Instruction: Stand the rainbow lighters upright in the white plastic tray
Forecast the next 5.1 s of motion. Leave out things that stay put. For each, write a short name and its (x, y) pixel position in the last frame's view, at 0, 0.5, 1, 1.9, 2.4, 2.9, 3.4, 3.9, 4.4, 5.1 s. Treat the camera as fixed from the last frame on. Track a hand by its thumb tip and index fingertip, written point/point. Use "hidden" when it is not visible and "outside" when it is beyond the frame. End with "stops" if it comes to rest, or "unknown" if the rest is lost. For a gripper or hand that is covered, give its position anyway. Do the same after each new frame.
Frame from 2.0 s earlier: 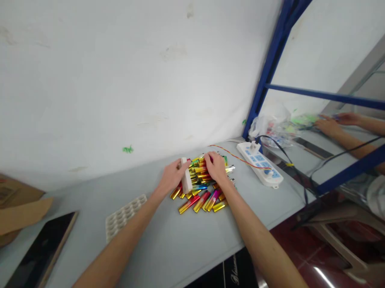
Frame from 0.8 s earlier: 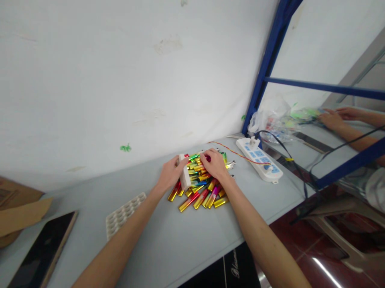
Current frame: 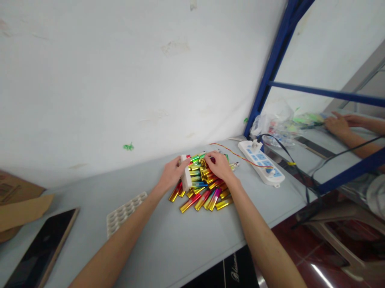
white plastic tray section: (186, 173) (186, 174) (185, 173) (175, 169) (128, 185) (120, 197) (147, 190) (149, 191) (149, 190) (155, 192)
white plastic tray section: (126, 214) (126, 214) (126, 214) (126, 214) (126, 214) (126, 218) (150, 212) (155, 211) (156, 212) (165, 214)
left hand: (189, 159)/(188, 166) (188, 159)/(187, 166) (188, 159)/(186, 166) (175, 151)/(175, 160) (130, 190)/(116, 186) (118, 209)/(123, 197) (144, 204)/(150, 192) (148, 202)/(155, 189) (149, 204)/(155, 190) (155, 204)/(156, 189)
right hand: (206, 157)/(204, 160) (208, 156)/(205, 159) (209, 157)/(207, 160) (188, 179)/(186, 173) (193, 173)/(191, 168) (194, 174)/(191, 169) (182, 179)/(178, 175) (179, 200)/(176, 199) (170, 184)/(166, 185) (167, 179)/(173, 178)

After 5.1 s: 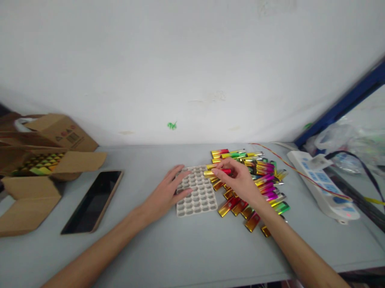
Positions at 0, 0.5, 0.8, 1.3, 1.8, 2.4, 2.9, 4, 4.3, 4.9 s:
red and gold lighter: (218, 172) (204, 179) (184, 175) (178, 172) (166, 165) (163, 166) (165, 170) stops
left hand: (190, 189)/(192, 174) (206, 191)/(204, 175) (192, 179)/(189, 178) (179, 165)/(180, 174) (172, 159)/(173, 170) (173, 162)/(165, 176) (177, 165)/(168, 180) stops
right hand: (213, 170)/(216, 169) (203, 181)/(213, 179) (212, 174)/(212, 170) (202, 195)/(196, 187) (203, 194)/(196, 187) (203, 193)/(194, 187) (201, 193)/(194, 188) (201, 192)/(196, 187) stops

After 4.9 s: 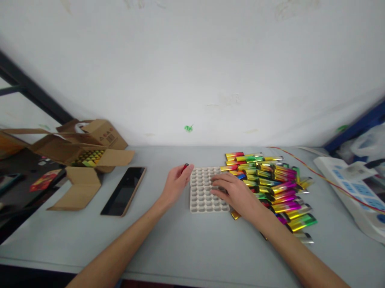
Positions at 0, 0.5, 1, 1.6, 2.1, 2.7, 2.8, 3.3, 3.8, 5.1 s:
red and gold lighter: (183, 169) (182, 170) (183, 163) (186, 162) (192, 165) stops
left hand: (193, 165)/(185, 178) (189, 168)/(184, 178) (192, 162)/(185, 161) (188, 157)/(190, 155) (193, 166)/(195, 166) (192, 166)/(193, 163) (192, 167)/(193, 165) (193, 165)/(193, 163) (192, 165)/(190, 154) (220, 200)/(215, 191)
right hand: (211, 191)/(211, 187) (211, 192)/(211, 187) (211, 191)/(210, 186) (210, 192)/(208, 190) (209, 192)/(208, 189) (208, 193)/(208, 188) (208, 193)/(207, 188) (206, 192)/(208, 187) (232, 172)/(228, 169) (221, 197)/(219, 189)

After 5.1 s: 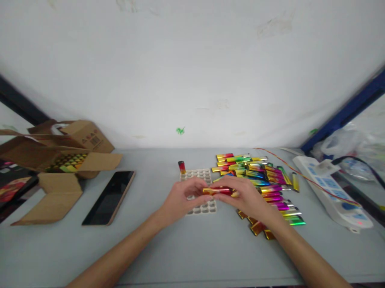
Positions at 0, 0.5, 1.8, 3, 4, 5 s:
red and gold lighter: (218, 191) (207, 189) (178, 176) (193, 165) (190, 166) (189, 163)
left hand: (212, 200)/(208, 191) (211, 196)/(209, 195) (183, 167)/(181, 183) (192, 165)/(191, 165) (192, 175)/(188, 165) (188, 169)/(185, 158)
right hand: (214, 197)/(211, 189) (211, 192)/(208, 182) (219, 184)/(214, 184) (204, 202)/(198, 192) (203, 202)/(196, 194) (224, 178)/(219, 173)

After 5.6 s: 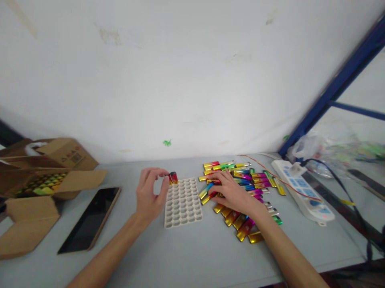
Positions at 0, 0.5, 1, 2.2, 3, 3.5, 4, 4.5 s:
red and gold lighter: hidden (202, 199) (197, 191) (169, 186) (169, 187) (167, 187) (169, 185) (170, 175)
left hand: (166, 177)/(168, 176) (197, 198)/(196, 202) (200, 200)/(202, 196) (172, 172)/(173, 188) (174, 174)/(174, 190) (180, 181)/(171, 194) (181, 179)/(174, 192) (178, 164)/(179, 172)
right hand: (212, 199)/(211, 197) (201, 196)/(202, 191) (202, 191)/(202, 184) (189, 213)/(185, 205) stops

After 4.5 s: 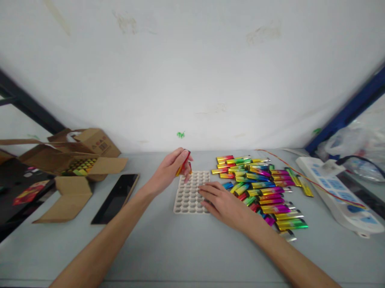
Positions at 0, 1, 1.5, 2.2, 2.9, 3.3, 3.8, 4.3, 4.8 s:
red and gold lighter: (183, 163) (195, 166) stops
red and gold lighter: (220, 171) (220, 171) (220, 171) (220, 171) (220, 171) (220, 171) (222, 169) (216, 165) (196, 175)
left hand: (191, 153)/(191, 161) (197, 169)/(197, 167) (198, 173)/(197, 164) (189, 176)/(187, 163) (222, 183)/(220, 183) (229, 179)/(227, 177) (217, 172)/(221, 171) (210, 168)/(215, 168) (203, 181)/(202, 179)
right hand: (201, 203)/(196, 194) (201, 203)/(197, 195) (201, 203)/(197, 195) (201, 204)/(196, 193) (246, 163)/(238, 156) (249, 160)/(242, 155) (246, 162)/(240, 158) (243, 165)/(237, 160) (235, 171)/(229, 167)

